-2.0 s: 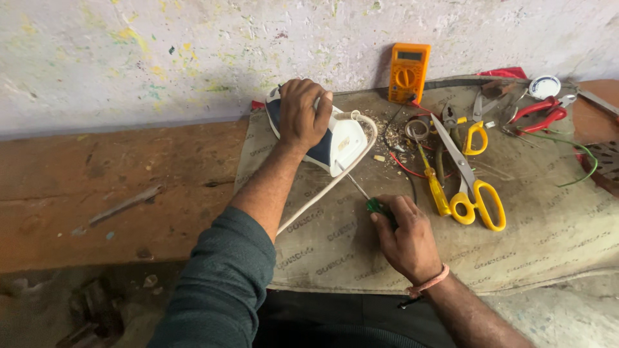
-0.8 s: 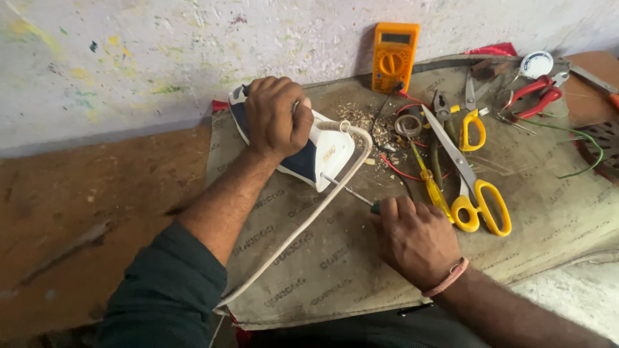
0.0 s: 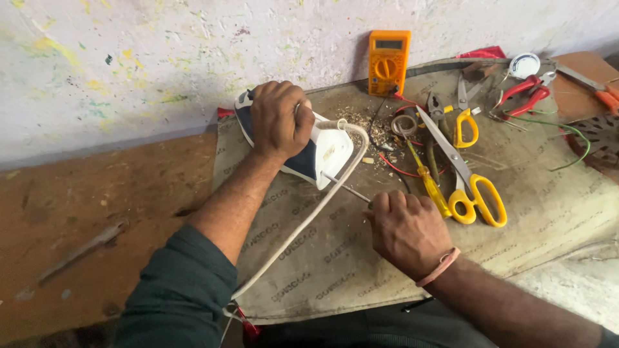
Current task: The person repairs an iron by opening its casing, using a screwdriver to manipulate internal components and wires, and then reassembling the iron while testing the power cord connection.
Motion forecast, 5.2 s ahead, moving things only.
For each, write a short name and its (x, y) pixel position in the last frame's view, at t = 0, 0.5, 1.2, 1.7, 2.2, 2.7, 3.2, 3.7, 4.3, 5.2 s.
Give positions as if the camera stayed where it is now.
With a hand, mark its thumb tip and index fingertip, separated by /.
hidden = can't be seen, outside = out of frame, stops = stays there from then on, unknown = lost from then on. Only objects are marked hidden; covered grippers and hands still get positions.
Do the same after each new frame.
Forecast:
green-handled screwdriver: (371, 204) (403, 188) (382, 187) (388, 179) (388, 175) (391, 175) (388, 171) (381, 186) (368, 209) (372, 199)
right hand: (369, 214)/(386, 211) (389, 199)/(401, 196) (379, 194)/(389, 188) (396, 194)/(393, 178) (386, 185)/(402, 180) (389, 170)/(397, 178) (390, 180)/(402, 176) (377, 195)/(385, 191) (369, 221)/(379, 212) (370, 212)/(385, 210)

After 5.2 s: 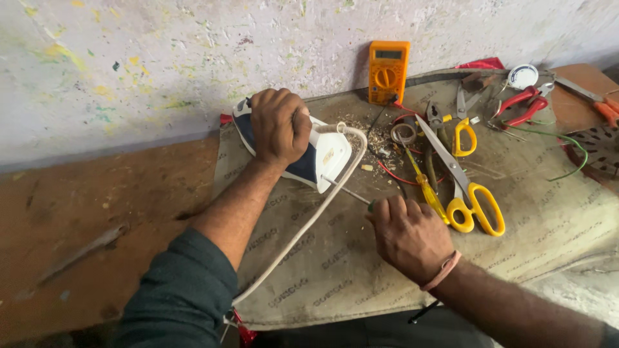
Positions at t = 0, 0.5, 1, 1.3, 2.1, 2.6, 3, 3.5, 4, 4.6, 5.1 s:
blue and white electric iron with cord: (296, 147) (298, 149) (292, 151) (296, 155) (294, 146) (302, 174) (277, 182) (306, 186) (285, 180) (276, 172) (276, 172)
green-handled screwdriver: (372, 206) (378, 208) (397, 233) (404, 235) (423, 228) (436, 225) (425, 228) (428, 228) (421, 235) (414, 257) (414, 257)
left hand: (304, 111)/(300, 116) (304, 114)/(302, 119) (332, 144)/(322, 115) (312, 108)/(301, 110) (283, 98)/(250, 94) (294, 119)/(256, 106) (278, 174)/(284, 140) (291, 161)/(294, 123) (285, 159)/(279, 139) (235, 100)/(226, 81) (217, 169)/(215, 155)
right hand: (370, 219)/(385, 216) (373, 210)/(385, 213) (381, 205)/(387, 212) (384, 207)/(387, 216) (395, 205)/(394, 216) (404, 203)/(397, 204) (402, 206)/(395, 207) (404, 207)/(397, 206) (398, 221)/(391, 199) (369, 177)/(360, 172) (360, 174)/(359, 166)

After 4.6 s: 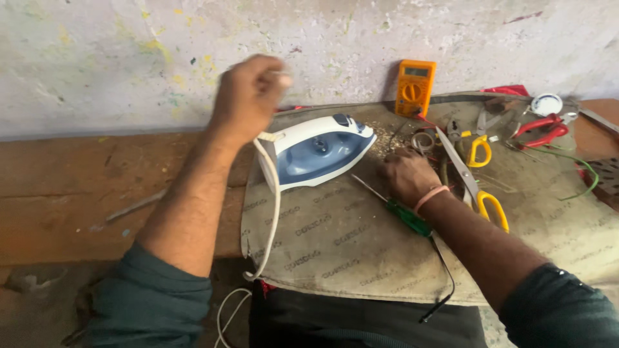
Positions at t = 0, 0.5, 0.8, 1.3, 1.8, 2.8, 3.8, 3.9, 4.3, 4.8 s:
blue and white electric iron with cord: (315, 152) (315, 152) (315, 152) (315, 152) (315, 152) (319, 148) (333, 167) (328, 156) (329, 144) (326, 143)
small cream-colored sleeve piece: hidden hidden hidden (353, 187) (350, 189) (346, 192) (354, 175) (339, 159) (335, 120) hidden
left hand: (290, 88)/(285, 73) (271, 136)/(272, 124) (312, 166)/(312, 152) (352, 191)/(352, 179) (339, 191)/(336, 186) (317, 124)/(309, 114) (314, 197)/(323, 178) (308, 185)/(317, 166) (331, 151)/(327, 141) (334, 160)/(336, 155)
right hand: (391, 177)/(383, 171) (383, 173)/(383, 166) (378, 171)/(381, 159) (363, 197)/(373, 172) (344, 197)/(338, 181) (348, 197)/(348, 189) (356, 177)/(357, 168) (345, 163)/(346, 153) (333, 121)/(334, 115) (338, 162)/(348, 154)

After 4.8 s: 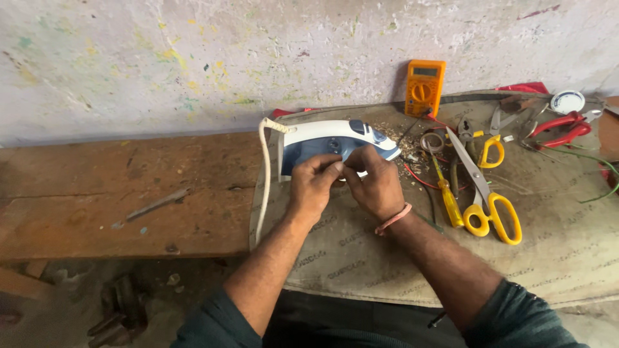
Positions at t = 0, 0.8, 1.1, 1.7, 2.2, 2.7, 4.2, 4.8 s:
left hand: (340, 165)/(342, 159) (333, 141)/(329, 141) (337, 140)/(333, 141) (328, 142)/(326, 144) (326, 151)/(324, 146) (328, 151)/(326, 149) (332, 138)/(328, 144) (328, 141)/(326, 139)
right hand: (344, 166)/(353, 158) (411, 142)/(417, 133) (402, 146)/(409, 134) (400, 149)/(407, 140) stops

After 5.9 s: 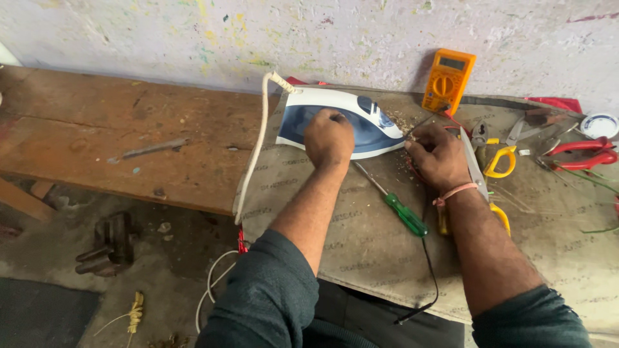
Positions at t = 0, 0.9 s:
left hand: (341, 116)/(341, 115) (334, 133)/(342, 118)

